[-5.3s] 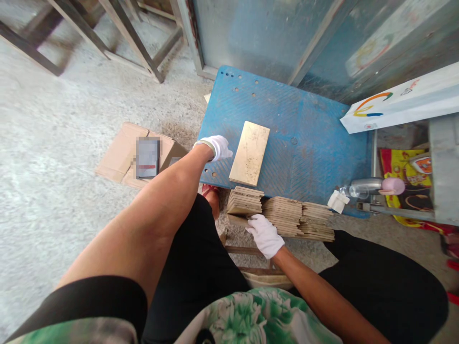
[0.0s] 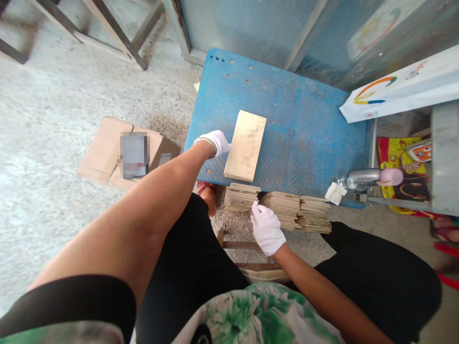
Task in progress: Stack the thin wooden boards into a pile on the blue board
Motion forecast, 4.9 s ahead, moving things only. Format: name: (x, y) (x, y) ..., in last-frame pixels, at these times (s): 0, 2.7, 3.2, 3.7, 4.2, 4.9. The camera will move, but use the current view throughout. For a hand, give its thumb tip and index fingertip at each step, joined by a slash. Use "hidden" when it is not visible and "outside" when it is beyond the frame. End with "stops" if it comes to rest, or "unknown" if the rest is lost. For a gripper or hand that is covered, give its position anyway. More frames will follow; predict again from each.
thin pale wooden board: (240, 210) (249, 143) (246, 140) stops
right hand: (254, 217)/(255, 204) (260, 141)/(259, 143) (255, 138)/(255, 141) (254, 140)/(256, 144) (260, 134)/(259, 138) (250, 160)/(254, 163)

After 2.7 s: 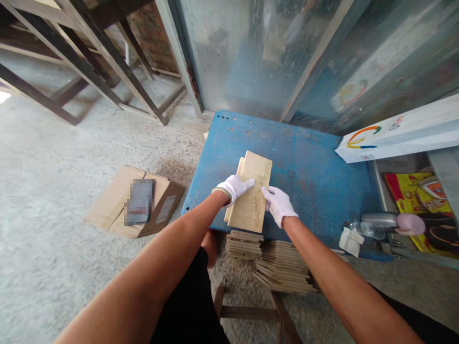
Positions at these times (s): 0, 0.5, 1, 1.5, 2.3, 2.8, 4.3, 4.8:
thin pale wooden board: hidden hidden hidden hidden hidden hidden (241, 273) (262, 244)
right hand: (260, 188)/(261, 188) (257, 183)/(257, 185) (256, 184)/(258, 188) (261, 180)/(261, 183) (252, 205)/(257, 207) (264, 217)/(267, 213) (250, 271)/(248, 268) unknown

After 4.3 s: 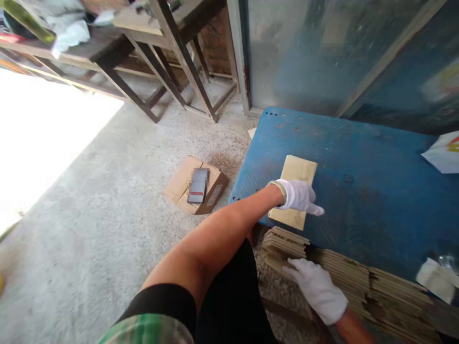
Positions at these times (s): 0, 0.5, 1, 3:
thin pale wooden board: (281, 268) (325, 243) (321, 207) (298, 186)
left hand: (327, 215)/(309, 209) (332, 216)/(344, 220) (323, 175)/(318, 188) (298, 182)/(289, 175)

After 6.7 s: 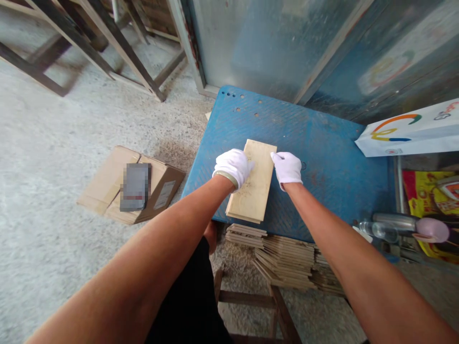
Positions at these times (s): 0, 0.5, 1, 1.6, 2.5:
right hand: (273, 153)/(274, 156) (274, 157)/(271, 170) (264, 161)/(270, 160) (259, 254)/(269, 238) (250, 265)/(251, 254)

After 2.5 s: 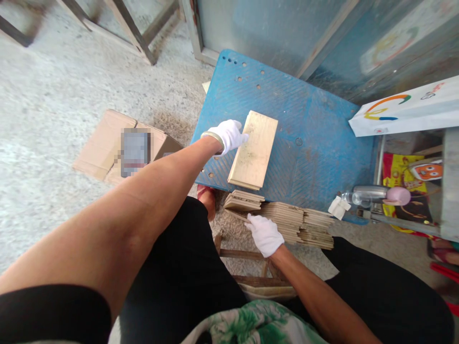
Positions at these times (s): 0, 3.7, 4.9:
thin pale wooden board: (238, 217) (255, 148) (255, 148)
thin pale wooden board: hidden (244, 208) (281, 188)
right hand: (248, 225)/(248, 217) (255, 215)/(260, 204) (318, 153)/(315, 166)

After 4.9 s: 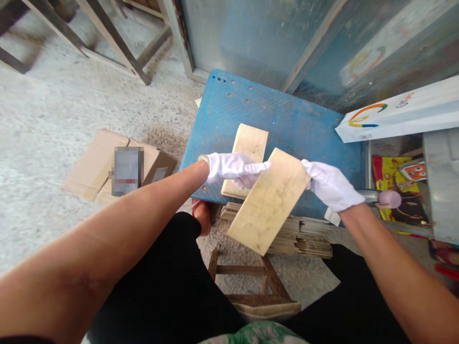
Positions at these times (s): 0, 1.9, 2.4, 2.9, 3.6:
thin pale wooden board: (270, 201) (247, 159) stops
left hand: (271, 166)/(262, 180) (243, 155)/(234, 154) stops
right hand: (303, 164)/(303, 177) (273, 171)/(270, 170) (251, 226)/(252, 213) (249, 227)/(253, 209) (249, 227)/(254, 209)

